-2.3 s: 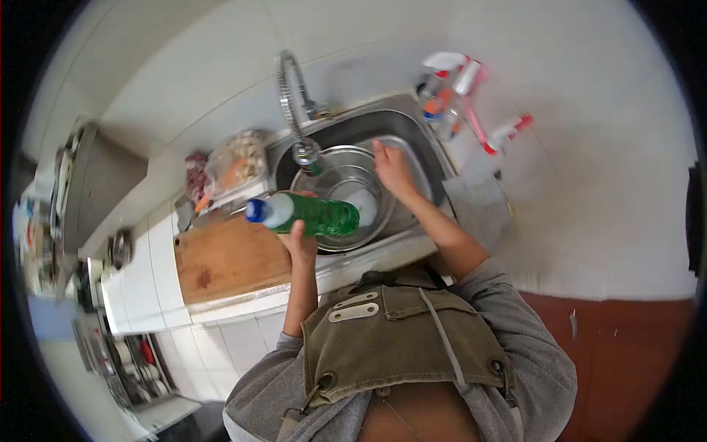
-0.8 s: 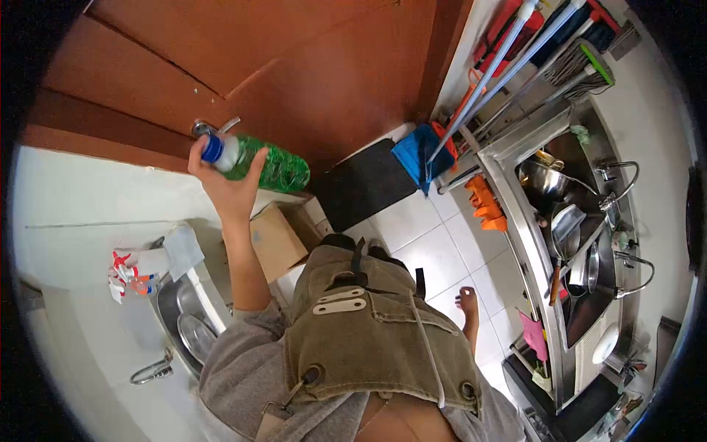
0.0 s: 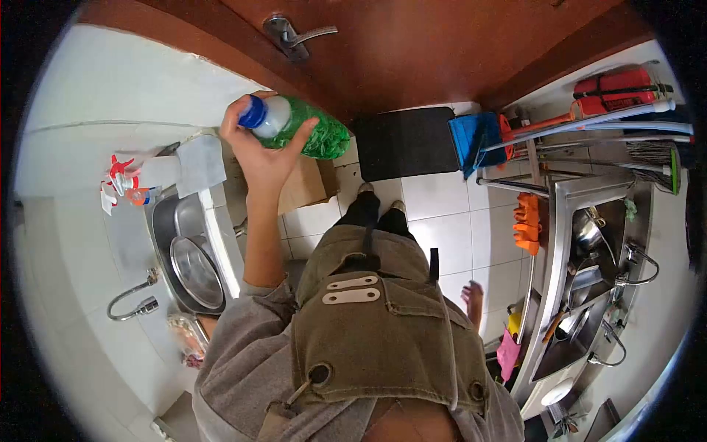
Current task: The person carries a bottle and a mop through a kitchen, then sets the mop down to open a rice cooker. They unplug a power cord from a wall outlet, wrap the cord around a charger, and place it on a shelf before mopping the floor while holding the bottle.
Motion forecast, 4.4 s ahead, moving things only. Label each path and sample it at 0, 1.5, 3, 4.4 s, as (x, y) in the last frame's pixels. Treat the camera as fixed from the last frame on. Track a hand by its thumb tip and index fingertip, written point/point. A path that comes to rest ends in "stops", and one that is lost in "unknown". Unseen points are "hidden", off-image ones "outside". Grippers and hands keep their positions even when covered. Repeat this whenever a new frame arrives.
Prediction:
green bottle with blue cap: (296, 127) (555, 56) (620, 83) (504, 409)
string mop with green head and gray handle: (591, 166) (609, 167) (651, 267) outside
left hand: (313, 120)/(247, 99) (547, 47)/(541, 16) (618, 89)/(616, 45) (497, 411)/(485, 413)
right hand: (473, 283)/(470, 280) (625, 161)/(626, 165) (672, 303)/(673, 307) outside

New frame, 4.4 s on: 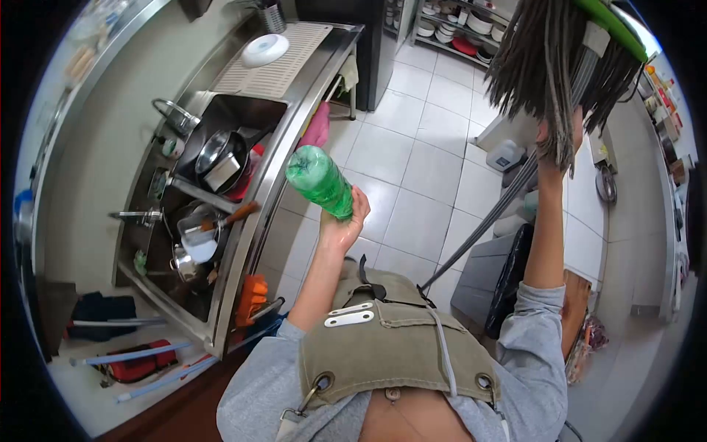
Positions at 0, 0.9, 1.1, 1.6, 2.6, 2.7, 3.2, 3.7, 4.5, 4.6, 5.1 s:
green bottle with blue cap: (323, 183) (455, 2) outside outside (584, 58) (588, 66) (607, 91) (603, 111) stops
string mop with green head and gray handle: (519, 186) (489, 135) (490, 142) (509, 121) (534, 91) (541, 100) (592, 136) (614, 177) (612, 176) (613, 173) (619, 157)
left hand: (334, 189)/(354, 187) outside outside outside (588, 58)/(589, 60) (592, 66)/(592, 67) (610, 93)/(609, 90) (605, 113)/(604, 107) (601, 109)/(597, 105) (599, 108)/(596, 104) (599, 114)/(599, 108)
right hand: (548, 114)/(561, 106) (485, 132)/(486, 136) (482, 140)/(481, 145) (494, 107)/(491, 107) (537, 94)/(535, 93) (541, 98)/(539, 97) (592, 135)/(591, 137) (610, 171)/(609, 173) (611, 173)/(610, 175) (612, 169)/(612, 173) (623, 155)/(622, 158)

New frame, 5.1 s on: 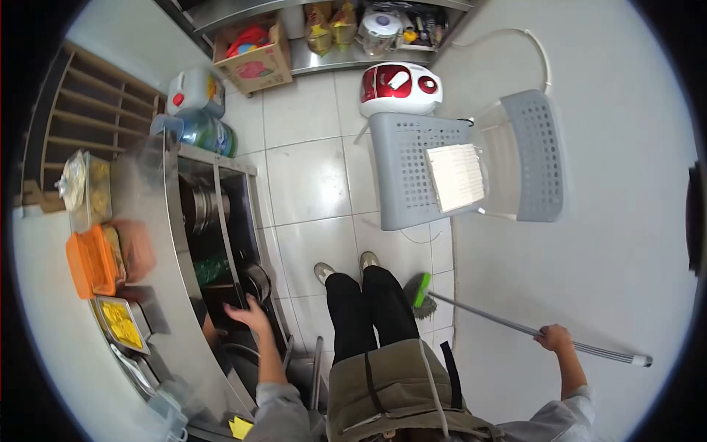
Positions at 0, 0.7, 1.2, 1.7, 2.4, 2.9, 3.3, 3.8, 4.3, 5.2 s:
string mop with green head and gray handle: (525, 329) (526, 317) (492, 357) (511, 368) (512, 347) (512, 337) (482, 396) (498, 379) (495, 361) (483, 352)
left hand: (249, 296)/(225, 303) (324, 358)/(306, 369) (319, 361)/(298, 354) (320, 355)/(299, 349) (316, 354)/(302, 351) (308, 349)/(302, 343) (307, 346)/(302, 339) (312, 340)/(305, 328) (303, 332)/(298, 318) (305, 337)/(300, 328)
right hand: (536, 340)/(540, 335) (510, 331)/(517, 311) (489, 358)/(494, 357) (510, 375)/(512, 375) (507, 350)/(510, 338) (501, 335)/(509, 334) (485, 400)/(488, 401) (493, 376)/(497, 378) (488, 359)/(490, 351) (447, 315)/(451, 304)

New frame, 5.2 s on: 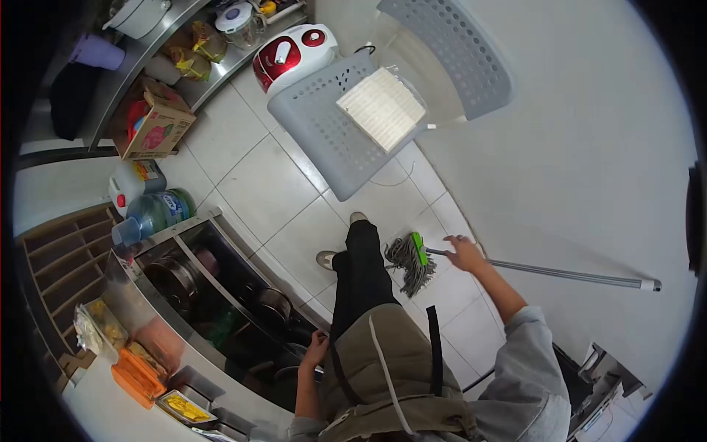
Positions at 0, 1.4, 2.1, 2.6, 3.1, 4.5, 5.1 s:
left hand: (327, 337)/(321, 329) (150, 136)/(145, 143) (277, 61)/(275, 61) (262, 67)/(283, 37) (276, 48)/(286, 33) (268, 49)/(290, 27) (266, 66)/(286, 42)
right hand: (447, 254)/(446, 239) (258, 155)/(260, 170) (358, 170)/(371, 174) stops

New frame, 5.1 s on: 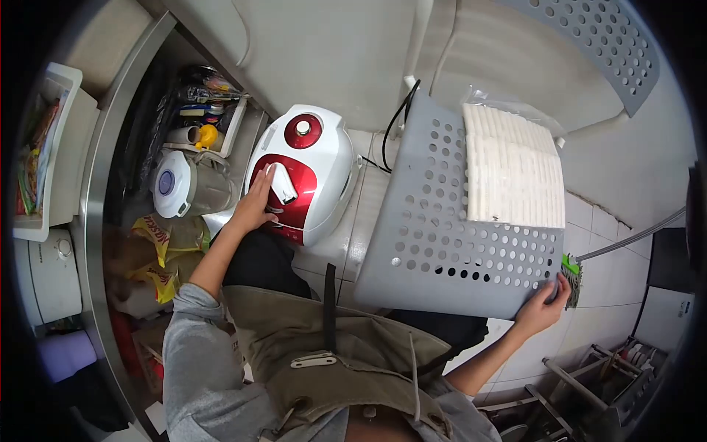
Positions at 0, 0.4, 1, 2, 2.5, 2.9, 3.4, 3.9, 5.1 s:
black power cord with plug: (392, 135) (392, 135) (418, 146) (419, 149) (421, 148) (430, 148) (427, 147) (424, 143) (434, 145)
beige power strip: (415, 148) (415, 148) (415, 148) (415, 148) (415, 148) (415, 148) (422, 144) (423, 145) (430, 150)
left hand: (273, 219)/(272, 166) (308, 199)/(311, 154) (414, 145)/(417, 147) (415, 149)/(422, 150) (414, 143)/(422, 149) (414, 144)/(418, 152) (406, 141)/(404, 147) (392, 138)/(394, 146) (406, 131)/(415, 142)
right hand: (555, 282)/(563, 274) (569, 279)/(569, 276) (570, 283)/(570, 278) (567, 293)/(572, 289) (327, 313)/(328, 311) (379, 208)/(382, 207) (413, 144)/(428, 149) (415, 145)/(428, 146) (416, 152)/(443, 163)

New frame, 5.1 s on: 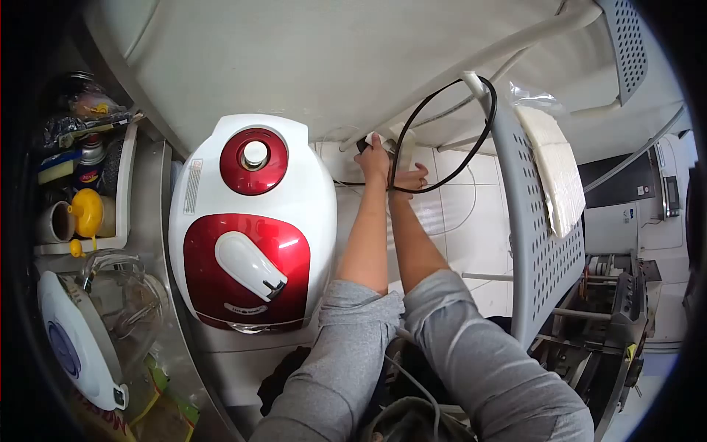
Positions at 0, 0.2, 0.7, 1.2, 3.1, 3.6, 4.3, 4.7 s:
black power cord with plug: (403, 144) (404, 142) (412, 146) (414, 141) (467, 78) (466, 153) (488, 130) (496, 131)
white charger with cable: (374, 138) (373, 139) (368, 121) (358, 110) hidden hidden hidden hidden
beige power strip: (405, 151) (389, 142) hidden hidden (484, 183) (484, 183) hidden hidden
left hand: (373, 132)/(378, 145) (375, 135)/(381, 146) (354, 150)/(338, 150) (363, 124)/(338, 108) (179, 20)/outside (458, 142)/(453, 121) (512, 80)/(500, 89) (528, 100)/(512, 98)
right hand: (387, 157)/(422, 164) (394, 160)/(388, 158) (383, 119)/(380, 121) (388, 113)/(373, 112) unknown

